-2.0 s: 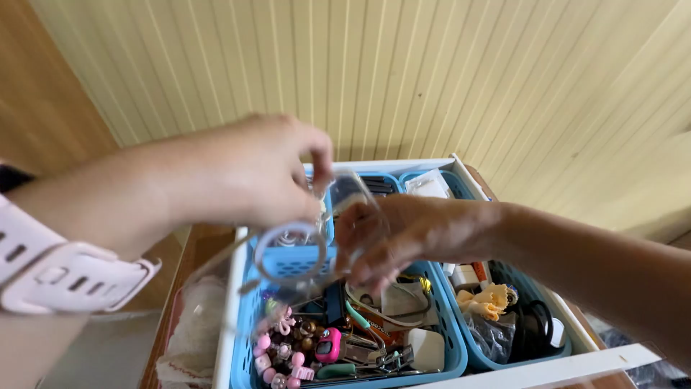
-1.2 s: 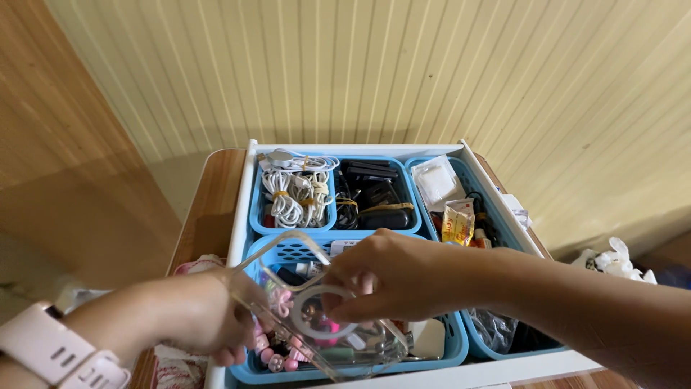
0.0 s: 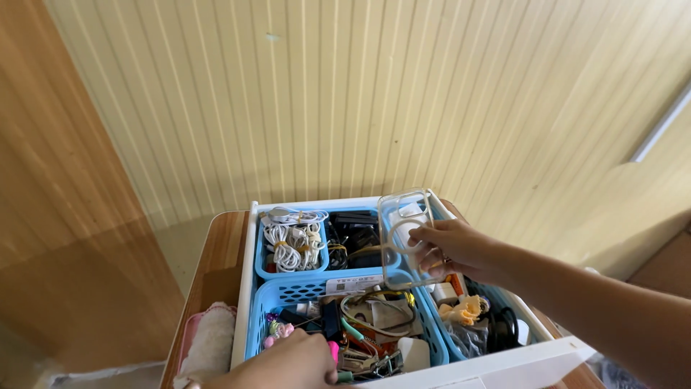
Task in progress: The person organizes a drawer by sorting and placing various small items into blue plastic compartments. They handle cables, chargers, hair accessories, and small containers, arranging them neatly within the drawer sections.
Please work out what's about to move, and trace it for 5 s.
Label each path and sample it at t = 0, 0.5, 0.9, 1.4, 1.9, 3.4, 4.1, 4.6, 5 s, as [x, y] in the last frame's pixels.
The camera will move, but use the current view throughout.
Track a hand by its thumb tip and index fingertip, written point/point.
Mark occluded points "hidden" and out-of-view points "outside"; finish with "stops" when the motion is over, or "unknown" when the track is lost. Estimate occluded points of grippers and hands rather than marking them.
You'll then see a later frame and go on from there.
clear phone case with white ring: [410, 239] [454, 217] [488, 210] [484, 199] [484, 184] [507, 216] [574, 292] [571, 338] [574, 328]
left hand: [335, 386]/[324, 385] [330, 385]/[321, 383] [329, 285]/[306, 245] [327, 298]/[298, 257] [308, 308]/[301, 270] [312, 314]/[295, 266] [307, 319]/[291, 268] [307, 312]/[290, 272] [279, 298]/[267, 256]
right hand: [415, 233]/[412, 246] [454, 212]/[446, 226] [469, 210]/[464, 221] [457, 207]/[450, 217] [463, 204]/[454, 212] [502, 223]/[499, 224] [559, 326]/[552, 321] outside/[586, 384] [571, 341]/[584, 337]

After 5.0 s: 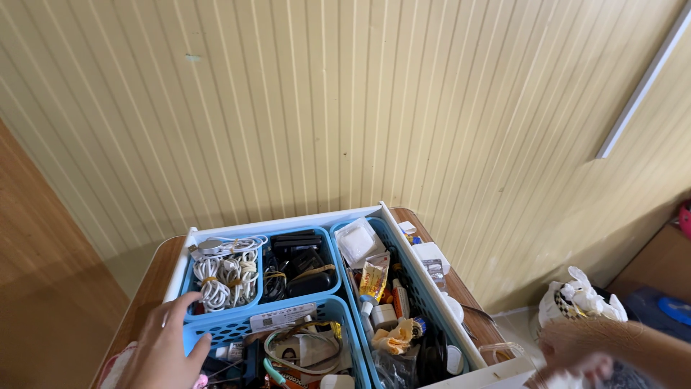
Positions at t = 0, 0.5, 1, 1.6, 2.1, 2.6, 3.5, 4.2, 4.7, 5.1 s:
round white container: [453, 310] [453, 310] [464, 316] [388, 244] [347, 258] [362, 229] [413, 245] [405, 242] [400, 244] [406, 231]
left hand: [208, 339]/[195, 293] [200, 351]/[184, 311] [202, 360]/[186, 319] [292, 265]/[279, 246] [350, 234]/[354, 242] [363, 215]/[355, 216] [407, 362]/[389, 359] [400, 372]/[381, 363] [400, 365]/[385, 363] [383, 305]/[373, 310]
right hand: [532, 357]/[546, 351] [455, 328]/[433, 293] [461, 339]/[447, 297] [384, 238]/[377, 222] [355, 241]/[351, 234] [374, 223]/[367, 220] [415, 233]/[411, 236] [407, 237]/[405, 232] [403, 238]/[398, 232] [409, 225]/[404, 223]

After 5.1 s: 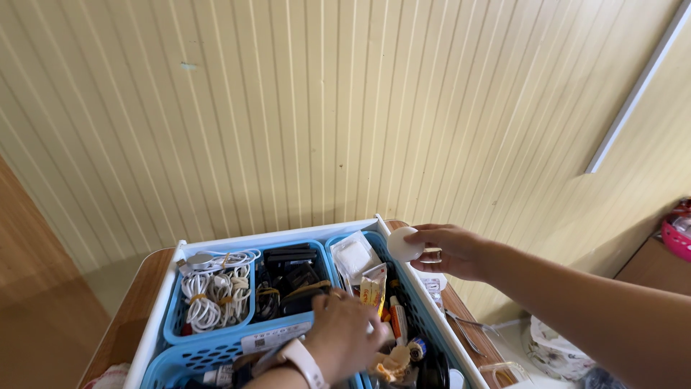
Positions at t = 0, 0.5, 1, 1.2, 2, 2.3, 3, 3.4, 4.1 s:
round white container: [406, 244] [400, 234] [400, 230] [390, 233] [382, 334] stops
yellow glue tube: [371, 290] [371, 290] [371, 290] [371, 290] [353, 278] [351, 282] [353, 273] stops
clear packet with white pads: [354, 256] [354, 256] [371, 248] [367, 244] [349, 242] [349, 242] [349, 242] [355, 236] [368, 249]
left hand: [382, 323]/[371, 327] [342, 264]/[337, 243] [359, 263]/[363, 245] [353, 254]/[364, 220] [364, 309]/[373, 301] [393, 343]/[372, 310] [402, 370]/[380, 319] [393, 345]/[371, 312] [373, 286]/[359, 257]
right hand: [409, 237]/[403, 235] [405, 230]/[399, 230] [406, 227]/[403, 227] [397, 232]/[397, 230] [375, 310]/[379, 302] [360, 270]/[348, 261] [353, 269]/[354, 252] [348, 265]/[356, 257] [394, 215]/[391, 215]

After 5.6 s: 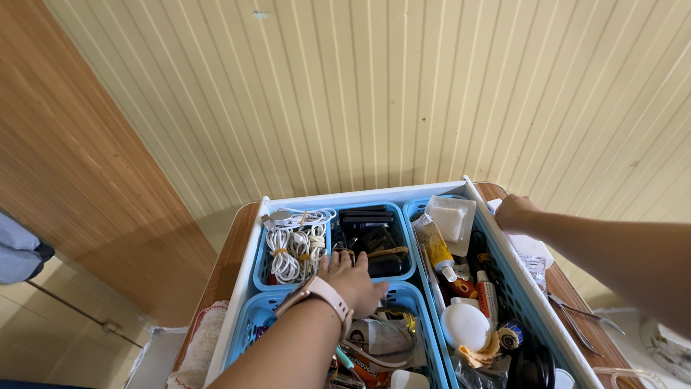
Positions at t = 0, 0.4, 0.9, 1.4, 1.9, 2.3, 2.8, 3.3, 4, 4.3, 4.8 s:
silver and purple tube: [500, 224] [500, 224] [500, 224] [504, 226] [508, 227] [503, 220] [497, 210] [530, 188] [505, 228] [494, 244] [478, 270]
left hand: [385, 284]/[360, 249] [379, 287]/[358, 252] [380, 286]/[361, 251] [380, 285]/[361, 252] [379, 285]/[359, 252] [379, 286]/[359, 252] [380, 288]/[359, 255] [379, 285]/[358, 258] [365, 288]/[348, 247] [348, 295]/[326, 252] [347, 296]/[324, 252]
right hand: [495, 210]/[504, 225] [497, 199]/[504, 206] [500, 222]/[520, 217] [502, 231]/[519, 228] [501, 238]/[522, 231] [494, 231]/[504, 233] [493, 227]/[501, 230] [537, 182]/[534, 186] [434, 282]/[450, 242] [435, 292]/[447, 246] [504, 197]/[501, 192]

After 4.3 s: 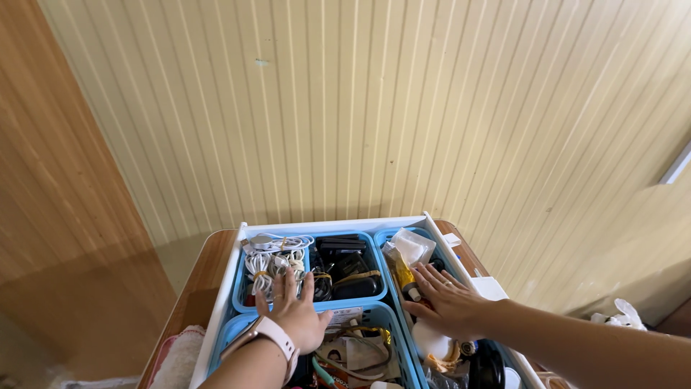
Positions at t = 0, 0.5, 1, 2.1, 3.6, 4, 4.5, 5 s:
silver and purple tube: [451, 263] [434, 291] stops
white square charger: [489, 289] [489, 289] [489, 289] [500, 302] [324, 352] [336, 345] [272, 336] [261, 336]
small white flat piece: [451, 240] [451, 240] [452, 233] [481, 281] hidden hidden hidden hidden
left hand: [331, 309]/[309, 271] [330, 310]/[307, 270] [330, 305]/[306, 268] [334, 299]/[307, 280] [333, 368]/[337, 342] [334, 357]/[340, 319] [260, 353]/[272, 304] [307, 368]/[293, 323]
right hand: [406, 305]/[415, 267] [458, 228]/[455, 224] [448, 244]/[445, 232] [477, 296]/[484, 276] [362, 367]/[348, 331] [362, 362]/[352, 331] [391, 274]/[390, 279] [325, 358]/[320, 330]

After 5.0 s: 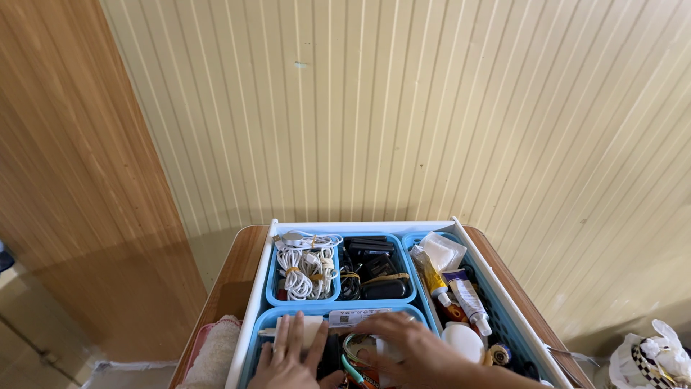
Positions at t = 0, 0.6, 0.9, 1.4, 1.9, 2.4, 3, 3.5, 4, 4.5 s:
white square charger: [301, 330] hidden hidden hidden [302, 348] stops
left hand: [337, 366]/[323, 321] [336, 358]/[316, 319] [338, 317]/[310, 276] [341, 319]/[308, 280] [336, 308]/[303, 269] [316, 304]/[287, 269] [272, 329]/[243, 298] [276, 330]/[242, 302] stops
right hand: [362, 354]/[355, 328] [359, 368]/[355, 334] [400, 304]/[413, 267] [419, 312]/[436, 276] [408, 303]/[407, 269] [426, 274]/[426, 248] [484, 286]/[489, 260] [483, 289]/[495, 262] [500, 275]/[503, 258] [566, 333]/[556, 327]

